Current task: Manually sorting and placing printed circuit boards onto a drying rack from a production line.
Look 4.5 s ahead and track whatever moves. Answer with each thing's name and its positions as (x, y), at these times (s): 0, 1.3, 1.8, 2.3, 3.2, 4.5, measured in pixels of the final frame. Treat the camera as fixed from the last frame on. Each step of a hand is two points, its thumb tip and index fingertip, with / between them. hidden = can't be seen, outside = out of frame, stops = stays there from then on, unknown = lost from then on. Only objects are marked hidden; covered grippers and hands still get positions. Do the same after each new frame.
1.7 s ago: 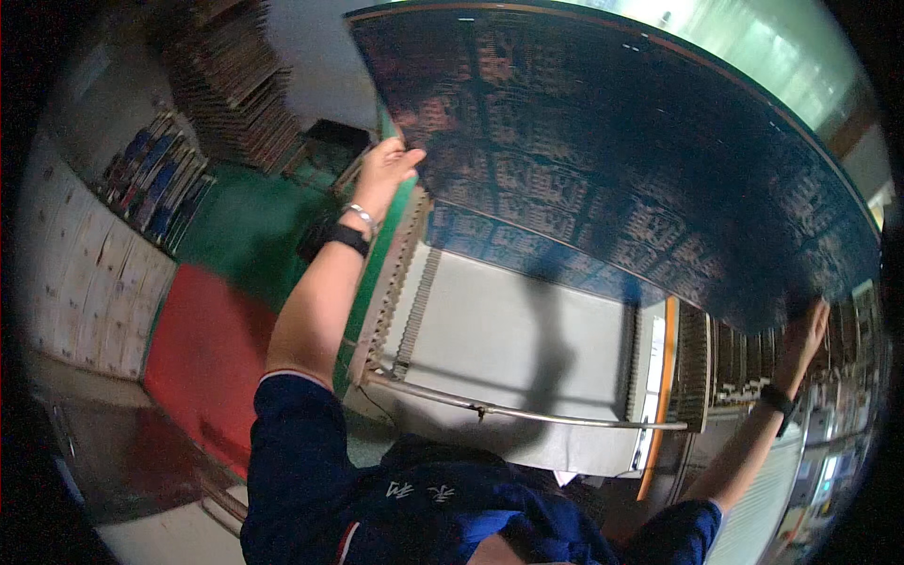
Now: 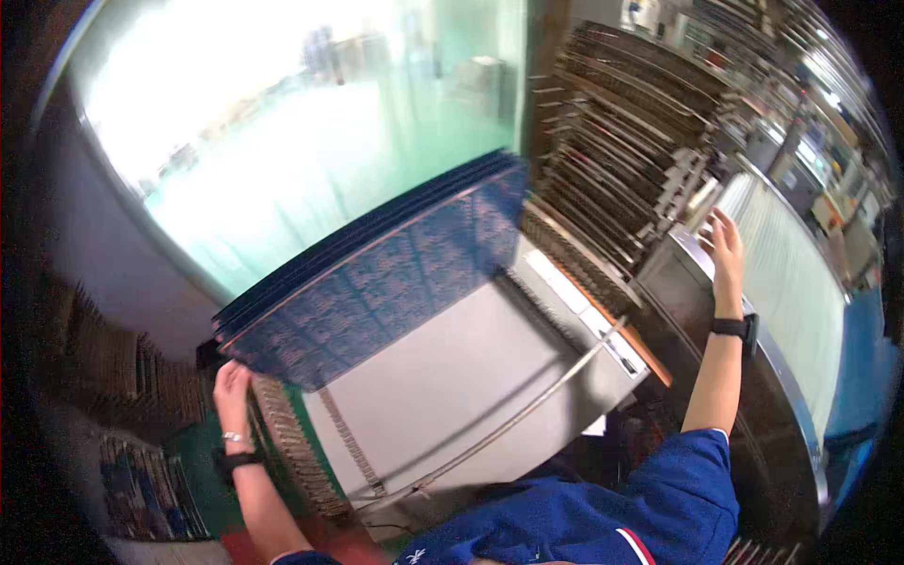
blue printed circuit board: (388, 290) (594, 274) (594, 274) (594, 274) (594, 274) hidden
blue printed circuit board: hidden (863, 368) (874, 321) (489, 176) (351, 221) (396, 301)
left hand: (244, 371)/(241, 364) (546, 349)/(542, 317) (458, 298)/(467, 279) (259, 306)/(245, 309) (226, 351)/(216, 343) (251, 361)/(248, 377)

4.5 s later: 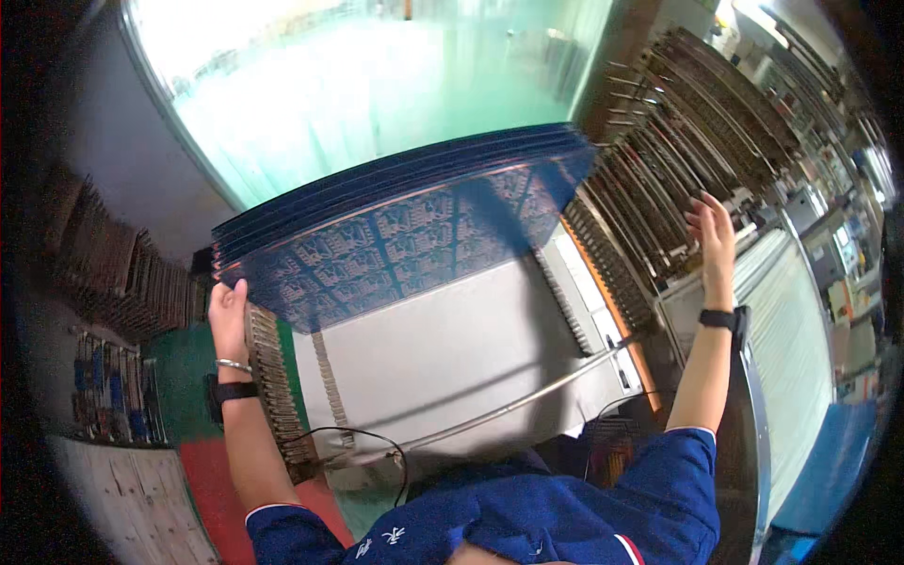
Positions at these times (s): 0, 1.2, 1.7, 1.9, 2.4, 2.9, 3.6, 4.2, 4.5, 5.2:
blue printed circuit board: (410, 247) (408, 219) (408, 219) (408, 219) (408, 219) (408, 219) (408, 219) (408, 219) hidden hidden
blue printed circuit board: (833, 466) hidden (805, 440) (772, 400) (440, 162) (341, 197) (382, 154) (395, 174) (408, 219) (405, 240)
left hand: (242, 282)/(235, 298) (399, 507)/(398, 504) (438, 492)/(427, 486) (371, 497)/(369, 484) (181, 366)/(171, 333) (228, 283)/(221, 280) (242, 289)/(240, 303) (251, 286)/(244, 304) (258, 293)/(250, 310) (251, 402)/(231, 384)

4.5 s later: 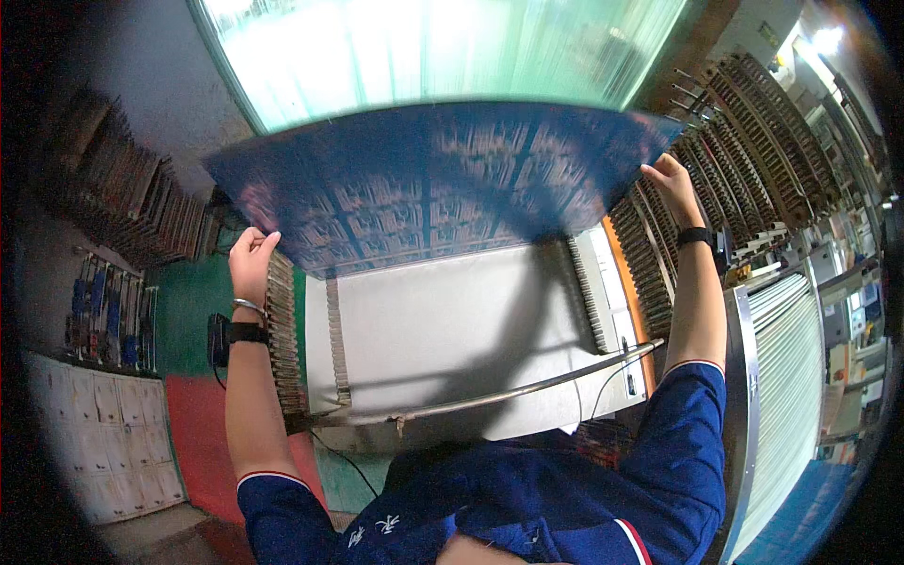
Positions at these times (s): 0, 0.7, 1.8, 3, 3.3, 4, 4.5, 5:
left hand: (274, 234)/(263, 251) (248, 348)/(230, 326) (289, 421)/(305, 422) (320, 413)/(296, 426) (320, 408)/(303, 415) (328, 405)/(310, 405) (314, 399)/(305, 398) (327, 234)/(328, 232)
right hand: (641, 167)/(652, 171) (437, 429)/(450, 412) (651, 235)/(657, 211) (665, 235)/(665, 222) (664, 236)/(666, 222) (428, 434)/(425, 428) (414, 435)/(401, 423) (761, 431)/(775, 422)

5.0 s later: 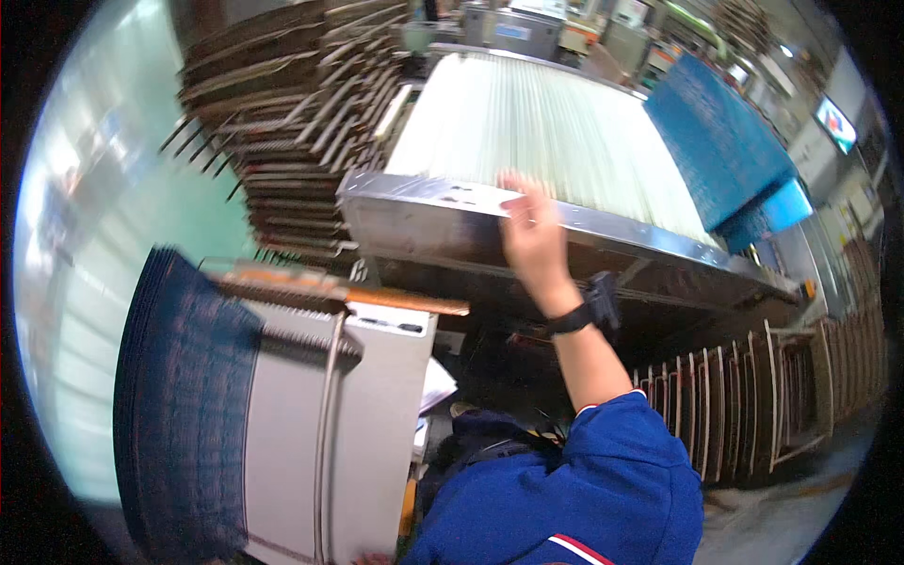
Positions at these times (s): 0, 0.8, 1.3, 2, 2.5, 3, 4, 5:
blue printed circuit board: (713, 141) (718, 142) (648, 195) (113, 489) (117, 458) (129, 430) (227, 475) (227, 475)
left hand: (212, 508)/(212, 505) (317, 398)/(316, 386) unknown
right hand: (513, 214)/(513, 189) (755, 178)/(748, 197) unknown

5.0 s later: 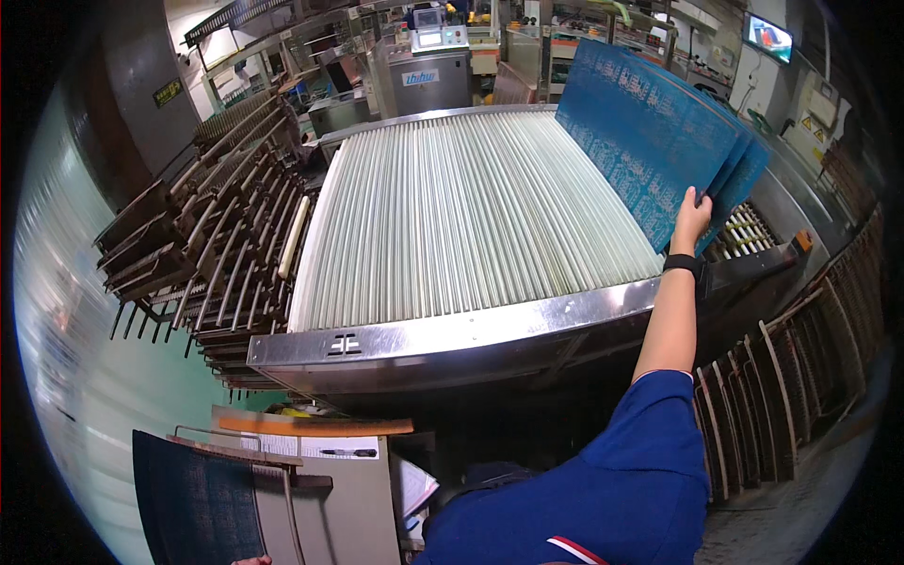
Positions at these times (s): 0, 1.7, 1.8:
blue printed circuit board: (643, 141) outside outside
right hand: (695, 186)/(704, 193) (137, 342)/(140, 319) (135, 347)/(137, 322)

